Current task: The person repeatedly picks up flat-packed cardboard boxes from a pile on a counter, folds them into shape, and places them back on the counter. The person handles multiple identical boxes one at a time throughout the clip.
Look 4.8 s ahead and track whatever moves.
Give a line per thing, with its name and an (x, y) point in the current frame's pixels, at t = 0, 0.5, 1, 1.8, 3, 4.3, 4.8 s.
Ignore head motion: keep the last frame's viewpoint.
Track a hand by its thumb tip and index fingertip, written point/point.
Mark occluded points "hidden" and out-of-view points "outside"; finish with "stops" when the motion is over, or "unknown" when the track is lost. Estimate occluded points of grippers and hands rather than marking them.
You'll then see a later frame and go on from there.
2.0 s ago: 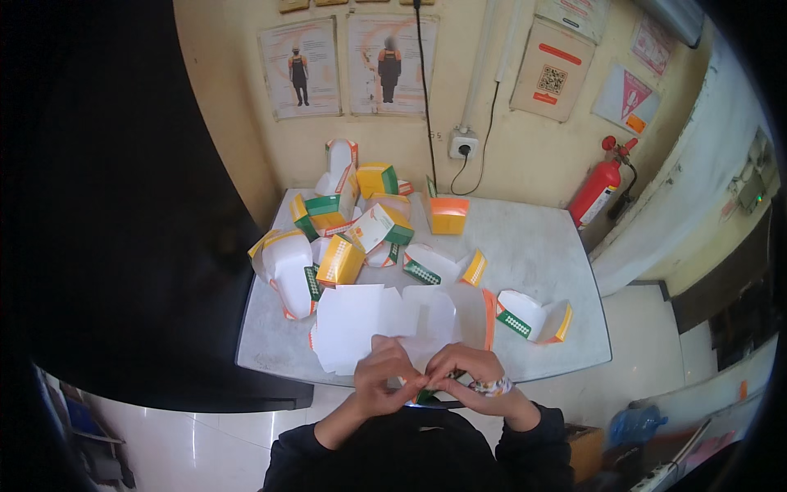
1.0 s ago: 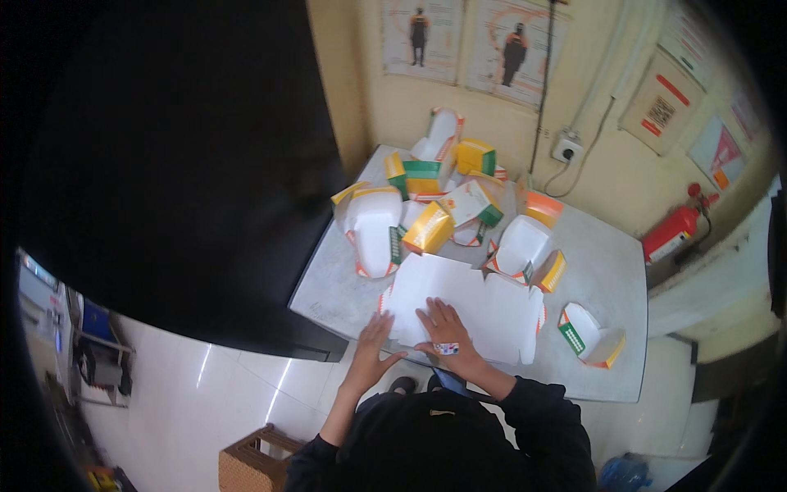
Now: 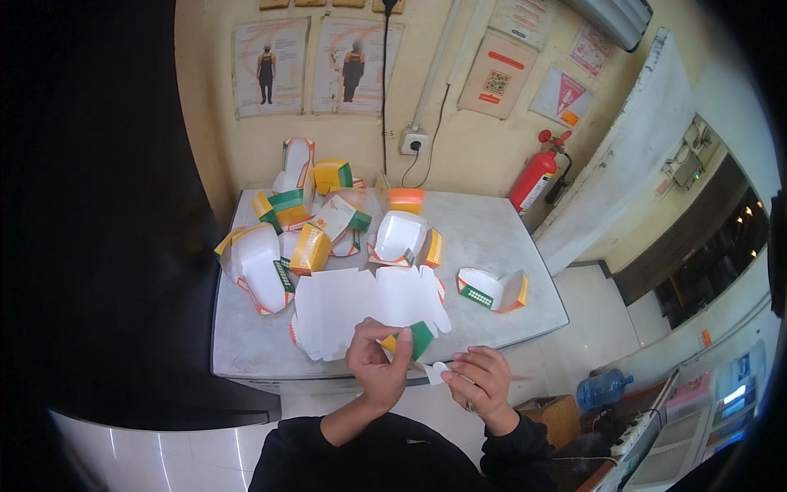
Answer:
white, orange, green and yellow cardboard box: (416, 349) (515, 374) (589, 383) (587, 426) (563, 383) (551, 335) (575, 373)
left hand: (408, 330)/(399, 329) (516, 375)/(514, 370) (537, 380)/(538, 368) (548, 438)/(558, 428) (506, 426)/(505, 389) (506, 365)/(516, 356) (524, 385)/(532, 379)
right hand: (441, 376)/(443, 374) (512, 375)/(529, 362) (546, 396)/(578, 383) (563, 438)/(571, 438) (565, 444)/(565, 438) (554, 409)/(560, 405) (562, 422)/(576, 404)

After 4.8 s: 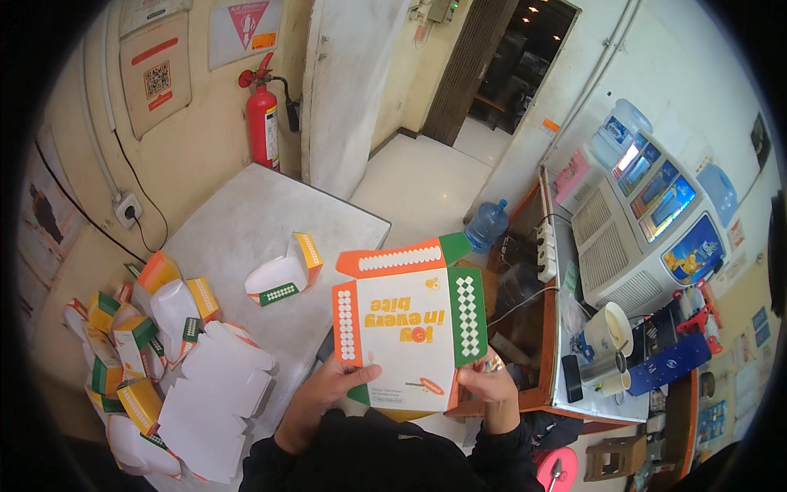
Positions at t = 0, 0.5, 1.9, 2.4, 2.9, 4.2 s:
white, orange, green and yellow cardboard box: (406, 332) (451, 286) (479, 344) (499, 356) (492, 357) (505, 338)
left hand: (374, 367)/(380, 346) (453, 326)/(440, 302) (469, 364)/(469, 349) (459, 354)/(457, 345) (475, 361)/(474, 351) (457, 336)/(459, 332)
right hand: (450, 366)/(449, 335) (451, 348)/(469, 333) (487, 373)/(495, 366) (489, 366)/(495, 359) (494, 355)/(501, 352) (473, 391)/(478, 364)

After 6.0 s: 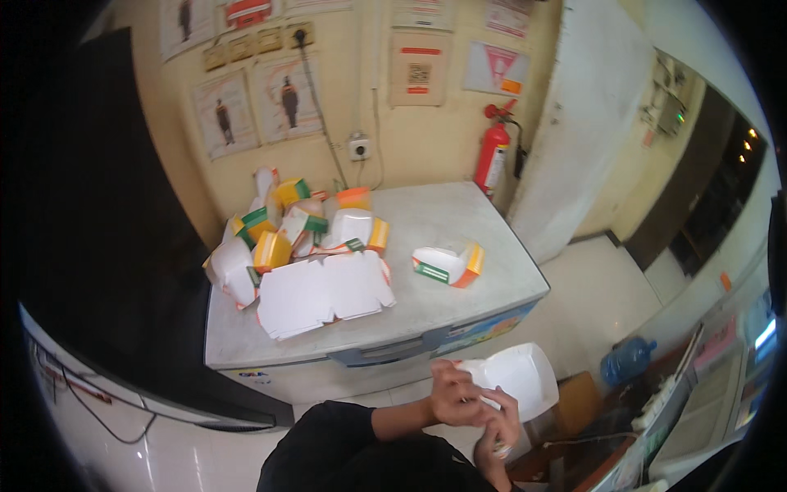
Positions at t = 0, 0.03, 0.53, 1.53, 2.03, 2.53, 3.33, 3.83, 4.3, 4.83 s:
white, orange, green and yellow cardboard box: (504, 384) (497, 375) (343, 207) (321, 223) stops
white, orange, green and yellow cardboard box: (325, 292) (325, 292) (316, 292) (306, 289) (296, 303) (318, 322) (356, 294) (447, 385) (497, 357) (503, 357)
left hand: (498, 412)/(477, 405) (489, 400)/(464, 393) (293, 328)/(263, 306) (288, 323)/(248, 293) (262, 285)/(261, 289) (270, 320)/(275, 312) (305, 319)/(312, 306) (467, 390)/(468, 385) (511, 402)/(516, 387) (504, 427)/(519, 422)
right hand: (481, 415)/(482, 410) (469, 409)/(469, 403) (331, 245)/(325, 215) (309, 257)/(308, 247) (288, 306)/(278, 308) (297, 294)/(298, 271) (327, 352)/(338, 334) (496, 395)/(502, 388) (517, 410)/(529, 400) (505, 423)/(508, 406)

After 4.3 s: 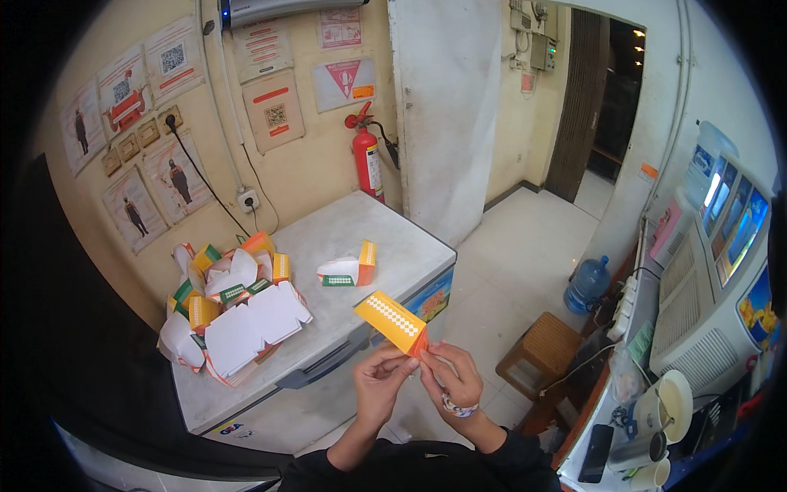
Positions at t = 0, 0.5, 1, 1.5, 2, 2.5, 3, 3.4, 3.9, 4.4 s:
white, orange, green and yellow cardboard box: (396, 330) (416, 327) (399, 328) (412, 333) (407, 338) (421, 328) (377, 354) (384, 377) (372, 365) (409, 370)
left hand: (413, 362)/(409, 347) (433, 390)/(443, 381) (380, 352)/(377, 328) (401, 355)/(398, 341) (395, 363)/(391, 346) (423, 377)/(423, 359) (416, 364)/(407, 344) (406, 410)/(401, 391) (422, 375)/(408, 362) (396, 381)/(395, 363)
right hand: (425, 368)/(424, 354) (439, 388)/(431, 370) (476, 359)/(481, 347) (467, 374)/(469, 371) (465, 373)/(471, 368) (483, 350)/(501, 337) (445, 376)/(448, 372) (443, 373)/(446, 368) (430, 387)/(433, 358) (431, 380)/(426, 371)

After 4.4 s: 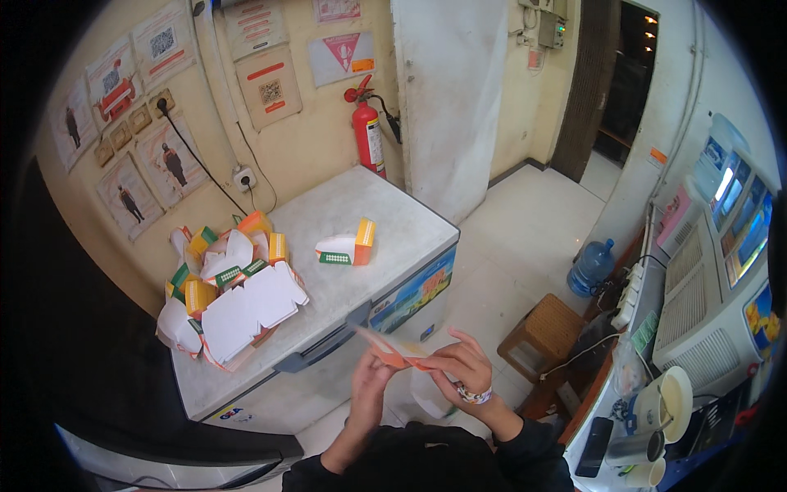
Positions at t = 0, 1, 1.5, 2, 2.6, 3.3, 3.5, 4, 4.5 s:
white, orange, green and yellow cardboard box: (406, 359) (377, 351) (413, 384) (406, 355) (397, 372) (318, 350) (264, 319) (213, 311) (184, 273)
white, orange, green and yellow cardboard box: (252, 311) (252, 311) (252, 311) (252, 311) (252, 311) (252, 311) (252, 311) (252, 311) (268, 316)
left hand: (392, 371)/(392, 350) (402, 365)/(397, 356) (420, 372)/(426, 369) (397, 361)/(400, 357) (374, 372)/(371, 381) (351, 379)/(345, 383) (306, 362)/(299, 362) (206, 332)/(208, 332) (249, 373)/(220, 356)
right hand: (429, 370)/(424, 361) (414, 384)/(406, 354) (424, 376)/(423, 353) (418, 376)/(419, 351) (397, 398)/(393, 398) (355, 385)/(353, 384) (313, 367)/(309, 363) (250, 345)/(240, 338) (246, 364)/(231, 341)

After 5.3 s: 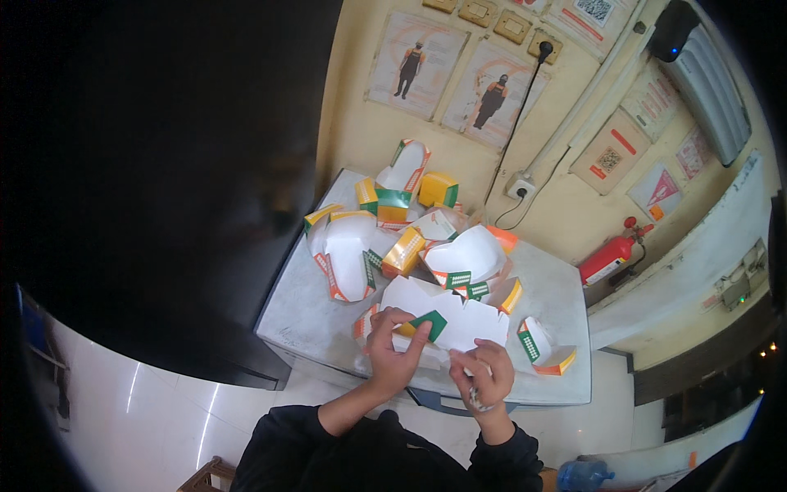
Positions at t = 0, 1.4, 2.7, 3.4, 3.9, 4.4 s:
white, orange, green and yellow cardboard box: (424, 337) (447, 332) (505, 304) (463, 332) (453, 329) (450, 326)
left hand: (423, 323)/(412, 322) (441, 362)/(439, 347) (476, 383)/(463, 349) (448, 362)/(450, 337) (436, 373)/(438, 346) (437, 372)/(439, 343)
right hand: (450, 361)/(452, 355) (455, 388)/(468, 382) (506, 392)/(529, 376) (523, 399)/(525, 403) (501, 404)/(513, 403) (507, 399)/(516, 393)

